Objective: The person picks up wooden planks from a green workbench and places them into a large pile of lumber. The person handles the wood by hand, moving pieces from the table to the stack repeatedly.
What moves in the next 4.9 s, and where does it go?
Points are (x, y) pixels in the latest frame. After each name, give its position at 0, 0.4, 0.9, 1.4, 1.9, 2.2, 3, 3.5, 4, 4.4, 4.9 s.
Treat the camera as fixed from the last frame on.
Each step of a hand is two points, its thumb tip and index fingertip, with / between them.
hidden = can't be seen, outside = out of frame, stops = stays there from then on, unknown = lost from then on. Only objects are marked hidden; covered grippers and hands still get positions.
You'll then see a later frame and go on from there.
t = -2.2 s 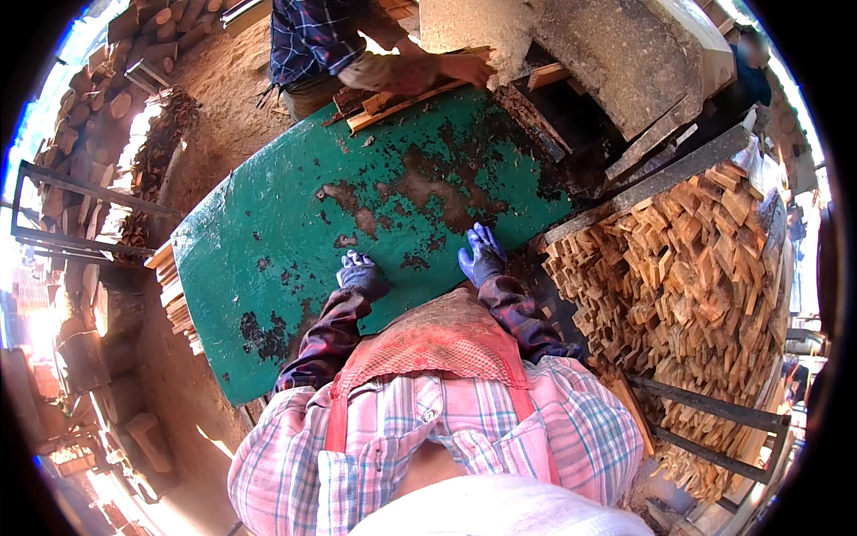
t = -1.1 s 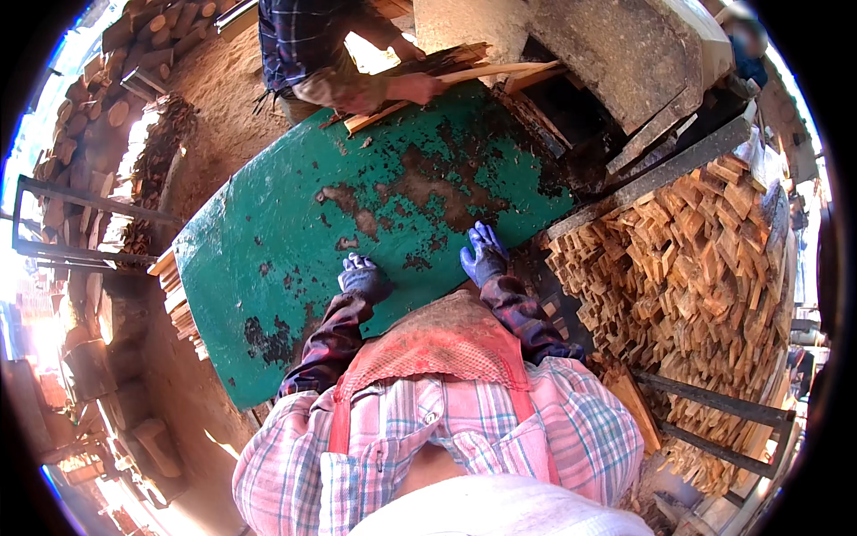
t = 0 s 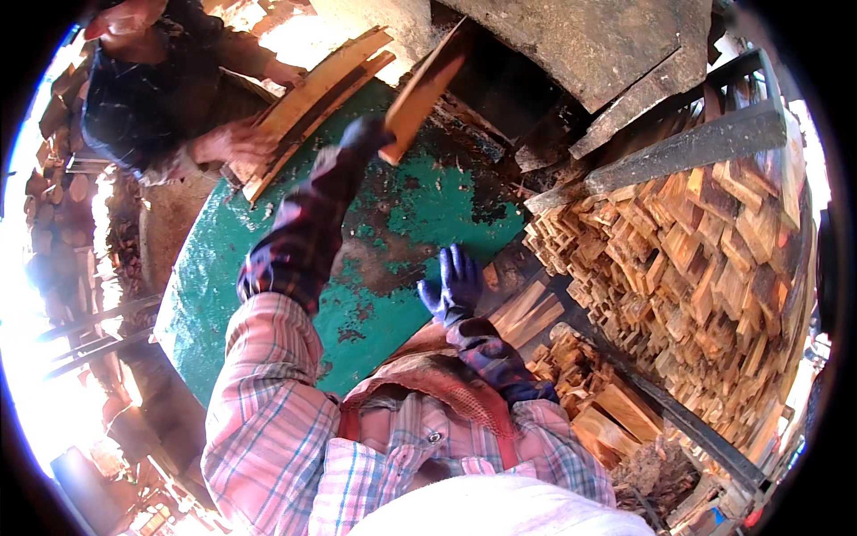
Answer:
orange plank with reddish bark: (426, 91) (378, 303) (633, 385) (797, 245) (803, 290) (805, 293) hidden hidden hidden hidden hidden
left hand: (394, 140)/(387, 133) (397, 329)/(403, 326) (455, 386)/(464, 373) (450, 347)/(454, 328) (405, 351)/(405, 348) (446, 343)/(447, 329) (386, 362)/(386, 352) (334, 355)/(332, 339) (328, 337)/(332, 332) (391, 216)/(392, 215) (426, 81)/(409, 81)
right hand: (425, 283)/(447, 250) (442, 286)/(447, 272) (593, 387)/(613, 372) (795, 271)/(801, 266) (794, 329)/(798, 333) (795, 334)/(800, 338) (735, 287)/(743, 275) (419, 324)/(420, 316) (435, 297)/(434, 289) (451, 241)/(461, 218) (446, 249)/(459, 222)

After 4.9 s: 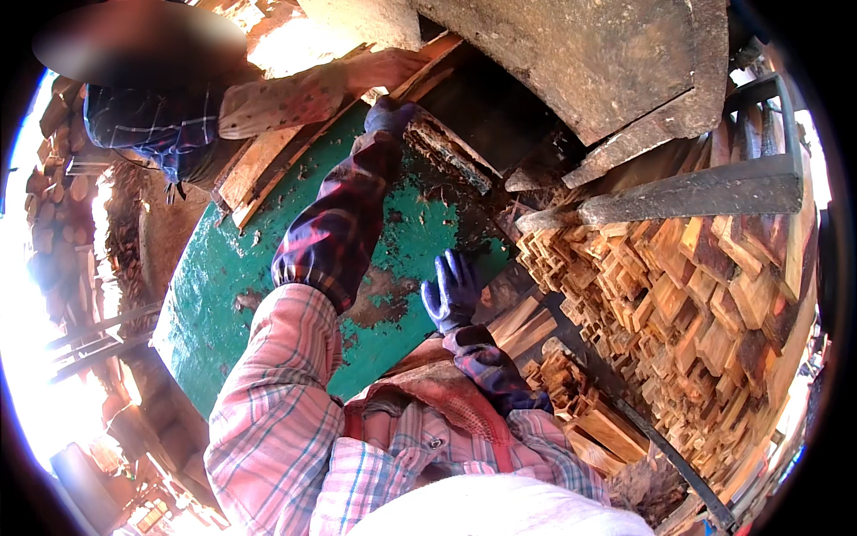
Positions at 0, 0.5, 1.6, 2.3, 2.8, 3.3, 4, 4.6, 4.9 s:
dark bark slab with an orange end: (428, 78) (403, 169) (274, 206) stops
left hand: (415, 106)/(399, 104) (371, 243)/(375, 244) (257, 341)/(272, 330) (344, 375)/(325, 345) (344, 378)/(325, 347) stops
right hand: (430, 283)/(442, 258) (430, 280)/(441, 256) (371, 376)/(377, 356) (376, 369)/(378, 336) stops

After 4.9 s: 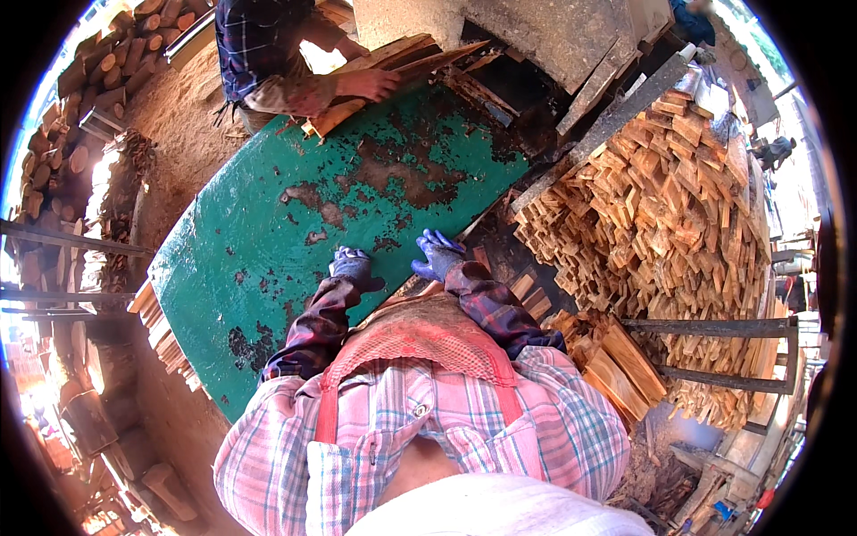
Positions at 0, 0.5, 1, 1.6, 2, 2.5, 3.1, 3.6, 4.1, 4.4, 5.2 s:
left hand: (381, 288)/(358, 256) (381, 288)/(357, 256) (379, 288)/(357, 255) (380, 288)/(357, 255) (380, 287)/(356, 255) (380, 287)/(357, 257) (381, 288)/(357, 255) (377, 289)/(361, 256) (371, 268)/(356, 248) (366, 215)/(337, 199) (373, 212)/(340, 197)

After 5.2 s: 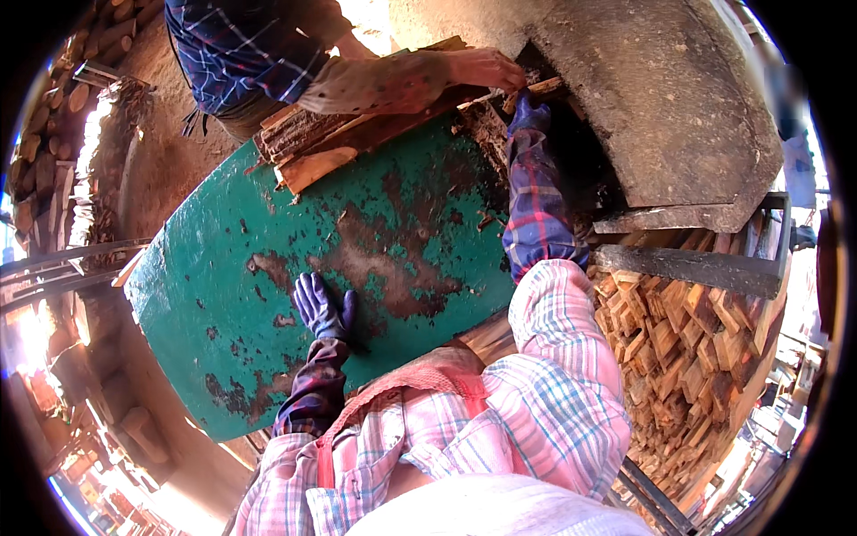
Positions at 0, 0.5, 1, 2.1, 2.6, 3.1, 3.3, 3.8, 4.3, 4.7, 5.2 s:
wooden plank with a dark bark edge: (540, 90) (530, 94) (521, 96) (566, 187) (484, 286) (448, 299) (474, 325) (473, 356) (559, 466) (575, 468) hidden
left hand: (350, 295)/(314, 275) (350, 295)/(313, 276) (351, 292)/(314, 274) (349, 291)/(315, 272) (376, 305)/(363, 285) (435, 343)/(437, 338) (442, 361)/(447, 355) (466, 383)/(465, 376) (446, 364)/(449, 370) (422, 345)/(430, 348) (326, 316)/(338, 311)
right hand: (520, 86)/(529, 102) (500, 95)/(500, 98) (487, 100)/(483, 109) (543, 228)/(547, 235) (452, 354)/(475, 346) (440, 343)/(442, 338) (452, 362)/(439, 355) (477, 396)/(466, 383) (501, 470)/(503, 462) (560, 424)/(557, 411) (411, 342)/(421, 341)

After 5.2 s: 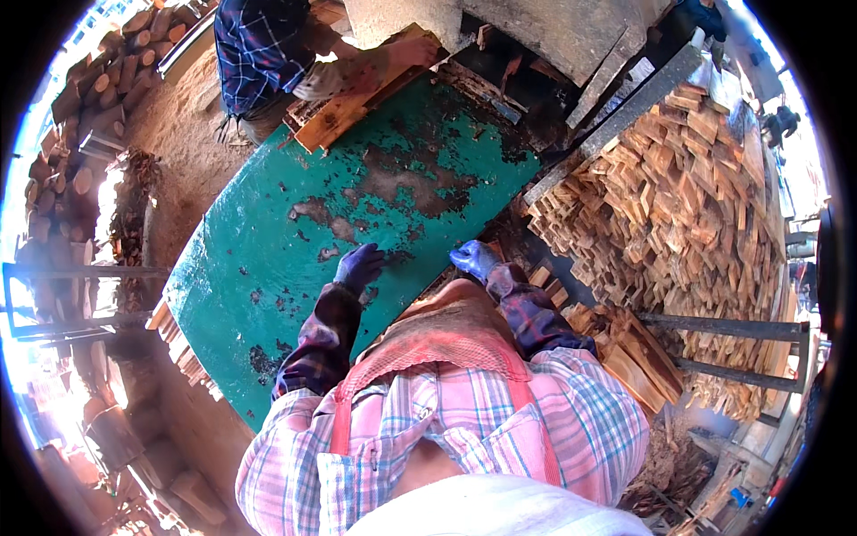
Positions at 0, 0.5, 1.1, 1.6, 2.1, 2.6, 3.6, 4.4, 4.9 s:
small reddish bark scrap: (510, 72) (510, 72) (517, 86) (354, 161) hidden hidden hidden hidden hidden
tapered wooden plank with reddish bark: hidden hidden (511, 15) (511, 15) (506, 32) (494, 41) (508, 304) hidden hidden
left hand: (366, 248)/(377, 245) (371, 203)/(363, 199) (404, 207)/(390, 199) (444, 141)/(440, 133) (445, 70)/(438, 64) (435, 93)/(427, 93) (419, 329)/(421, 323) (392, 329)/(391, 314) (371, 287)/(362, 274)
right hand: (450, 256)/(459, 259) (502, 155)/(506, 147) (481, 114)/(490, 113) (482, 151)/(482, 148) (494, 192)/(495, 188) (501, 187)/(499, 185) (564, 268)/(558, 268) (448, 284)/(439, 284) (538, 309)/(534, 311)

